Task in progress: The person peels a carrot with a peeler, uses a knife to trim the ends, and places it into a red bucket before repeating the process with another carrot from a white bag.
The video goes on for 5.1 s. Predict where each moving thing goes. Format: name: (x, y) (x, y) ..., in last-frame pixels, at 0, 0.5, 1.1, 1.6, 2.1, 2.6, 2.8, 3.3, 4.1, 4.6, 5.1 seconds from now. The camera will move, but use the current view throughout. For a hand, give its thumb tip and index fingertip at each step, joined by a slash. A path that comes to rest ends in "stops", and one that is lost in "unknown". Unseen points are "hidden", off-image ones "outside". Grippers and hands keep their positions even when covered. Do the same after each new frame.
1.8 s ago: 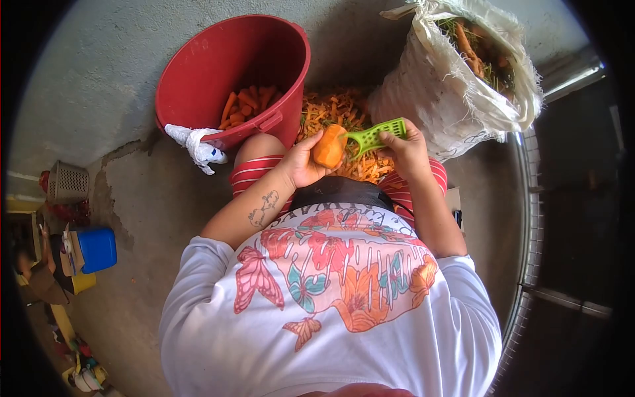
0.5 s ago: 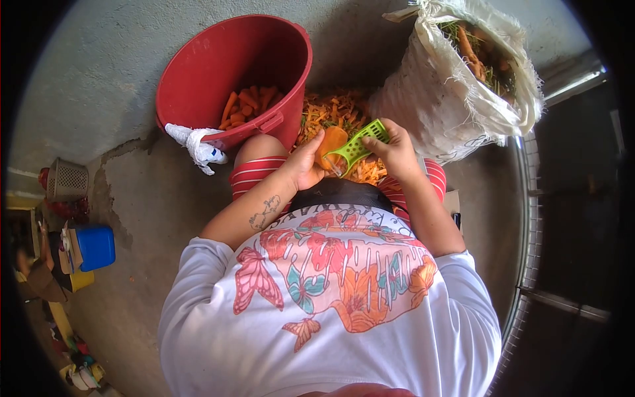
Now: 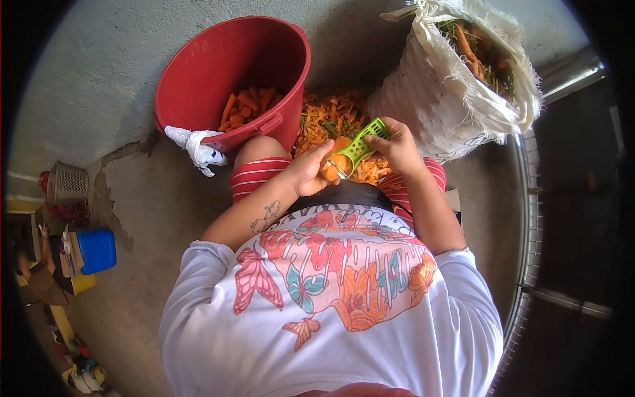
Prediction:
short thick carrot: (337, 161) (334, 153) (332, 148) (331, 148) (336, 156) (338, 155) (341, 152) (340, 149) (336, 146) (334, 153) (329, 137)
green peeler: (357, 148) (400, 117) (375, 134) (400, 119) (359, 145) (406, 118) (452, 126) hidden hidden hidden (399, 158)
blue-handled knife: hidden (426, 182) (426, 182) (426, 182) (426, 182) (426, 182) (426, 182) (427, 185) (354, 155) (379, 139) (392, 129)
left hand: (330, 139)/(346, 147) (324, 135)/(338, 140) (324, 135)/(335, 137) (320, 132)/(336, 137) (328, 140)/(342, 147) (329, 138)/(343, 140) (341, 153)/(343, 135) (346, 165)/(340, 137) (343, 159)/(340, 141) (338, 159)/(343, 138) (312, 123)/(336, 123)
right hand: (367, 137)/(367, 133) (412, 112)/(411, 107) (387, 125)/(385, 121) (410, 119)/(411, 117) (370, 132)/(370, 132) (413, 115)/(416, 114) (464, 118)/(463, 109) (424, 202)/(436, 191) (376, 175)/(367, 152) (397, 161)/(391, 145) (390, 150)/(391, 132)

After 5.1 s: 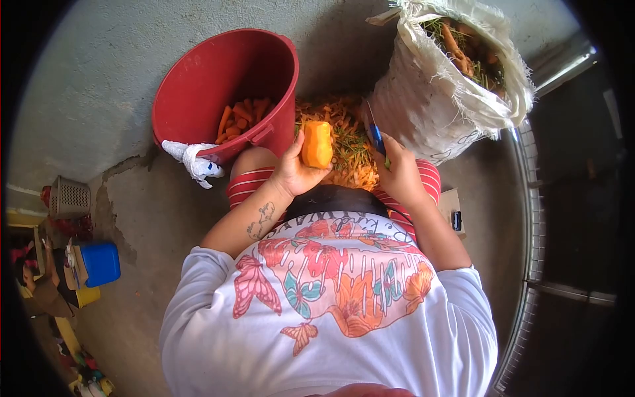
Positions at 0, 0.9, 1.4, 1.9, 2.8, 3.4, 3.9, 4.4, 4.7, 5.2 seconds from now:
short thick carrot: (317, 145) (326, 153) (321, 146) (320, 151) (319, 149) (318, 148) (313, 164) (278, 106) hidden hidden
blue-handled knife: (376, 133) (353, 135) (341, 151) (332, 154) (338, 151) (340, 148) (364, 136) (408, 180) (412, 184) (419, 195)
left hand: (300, 132)/(325, 130) (316, 140)/(335, 141) (333, 156)/(316, 128) (330, 157)/(312, 141) (324, 155)/(309, 137) (324, 164)/(322, 141) (306, 182)/(328, 161) (283, 115)/(274, 83) (271, 114)/(250, 97) (272, 111)/(259, 100)
right hand: (378, 154)/(378, 136) (346, 149)/(347, 134) (355, 164)/(353, 150) (352, 167)/(349, 156) (358, 166)/(355, 158) (357, 159)/(355, 152) (376, 146)/(377, 142) (411, 195)/(421, 190) (415, 199)/(427, 196) (426, 194)/(440, 190)

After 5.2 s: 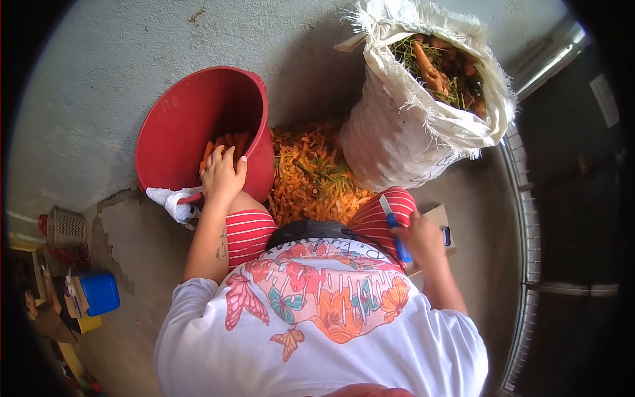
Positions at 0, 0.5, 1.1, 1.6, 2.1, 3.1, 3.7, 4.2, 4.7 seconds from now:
green peeler: hidden hidden hidden (480, 134) (475, 126) hidden (411, 158) (386, 209) (365, 247)
blue-handled knife: (394, 227) (393, 223) (393, 223) (393, 223) (393, 223) (393, 223) (393, 223) (388, 211) (349, 182)
long bent carrot: hidden hidden hidden (468, 79) (441, 69) (437, 65) (326, 168) (308, 181) (309, 187)
left hand: (242, 159)/(230, 148) (244, 156)/(234, 148) (245, 155)/(236, 149) (244, 155)/(237, 150) (245, 155)/(238, 150) (245, 156)/(237, 152) (327, 179)/(334, 166) (306, 197)/(298, 176) (305, 203)/(296, 183)
right hand: (399, 229)/(414, 223) (472, 104)/(473, 104) (454, 108)/(458, 105) (475, 99)/(471, 94) (459, 84)/(459, 85) (459, 76)/(459, 67) (363, 170)/(353, 157) (387, 221)/(391, 212) (345, 196)/(346, 189)

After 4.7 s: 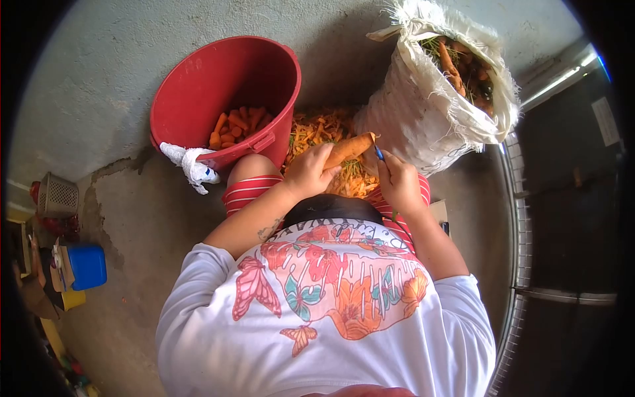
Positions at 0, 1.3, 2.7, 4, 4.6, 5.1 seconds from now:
green peeler: (395, 212) hidden hidden (383, 164) (368, 167) (382, 159)
blue-handled knife: (379, 153) (351, 161) (416, 194) hidden hidden hidden
long bent carrot: (343, 152) (341, 150) (326, 158) (349, 159) (354, 163) (355, 173)
left hand: (339, 167)/(332, 146) (323, 139)/(331, 142) (320, 146)/(333, 157) (339, 151)/(354, 160) (343, 153)/(359, 165) (348, 160)/(360, 174)
right hand: (381, 161)/(380, 156) (358, 174)/(362, 161) (414, 203)/(426, 198) (392, 153)/(390, 143) (379, 150)/(380, 141) (392, 143)/(393, 136)

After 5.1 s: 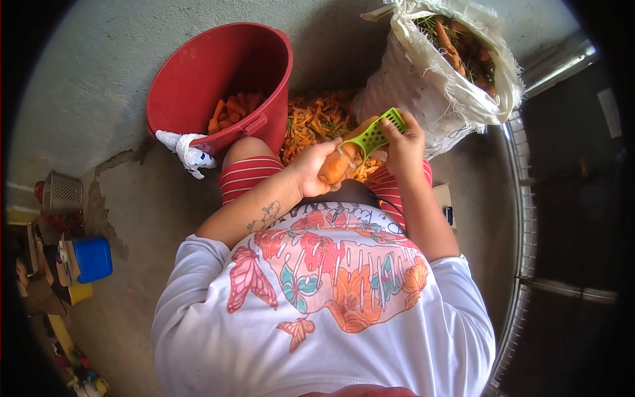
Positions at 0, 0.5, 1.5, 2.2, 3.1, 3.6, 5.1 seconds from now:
green peeler: (373, 136) (400, 108) (357, 136) (382, 113) (378, 118) (351, 144) (411, 100)
long bent carrot: (346, 152) (347, 148) (335, 127) (343, 142) (333, 130) (338, 131) (332, 130)
left hand: (338, 138)/(351, 152) (334, 134)/(349, 150) (322, 123)/(341, 127) (327, 131)/(348, 143) (320, 126)/(338, 135) (326, 129)/(345, 134) (320, 125)/(340, 134)
right hand: (383, 119)/(384, 113) (409, 93)/(408, 87) (367, 117)/(365, 114) (391, 93)/(390, 92) (392, 99)/(390, 97) (362, 124)/(360, 122) (427, 93)/(424, 92)

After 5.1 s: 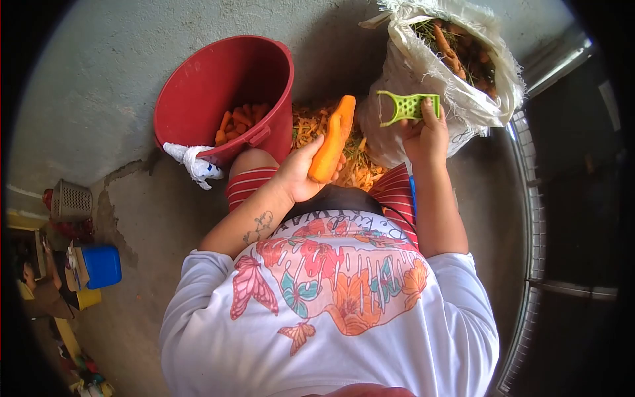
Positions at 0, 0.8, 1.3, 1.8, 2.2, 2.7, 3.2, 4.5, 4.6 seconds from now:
green peeler: (409, 107) (370, 133) (403, 96) (369, 128) (363, 143) (366, 136) (381, 95) (372, 129) (375, 122)
long bent carrot: (332, 140) (340, 149) (342, 156) (330, 135) (326, 138) (336, 147) (331, 144) (336, 144) (336, 147)
left hand: (320, 136)/(340, 144) (327, 144)/(346, 155) (327, 150)/(343, 162) (315, 135)/(333, 142) (314, 131)/(334, 136) (321, 145)/(340, 154) (318, 141)/(335, 151) (320, 138)/(339, 146) (320, 140)/(341, 148)
right hand: (424, 99)/(421, 98) (383, 113)/(382, 115) (413, 83)/(415, 84) (381, 109)/(374, 105) (379, 125)/(377, 127) (380, 115)/(378, 118) (389, 80)/(388, 81) (381, 112)/(381, 114) (386, 103)/(385, 104)

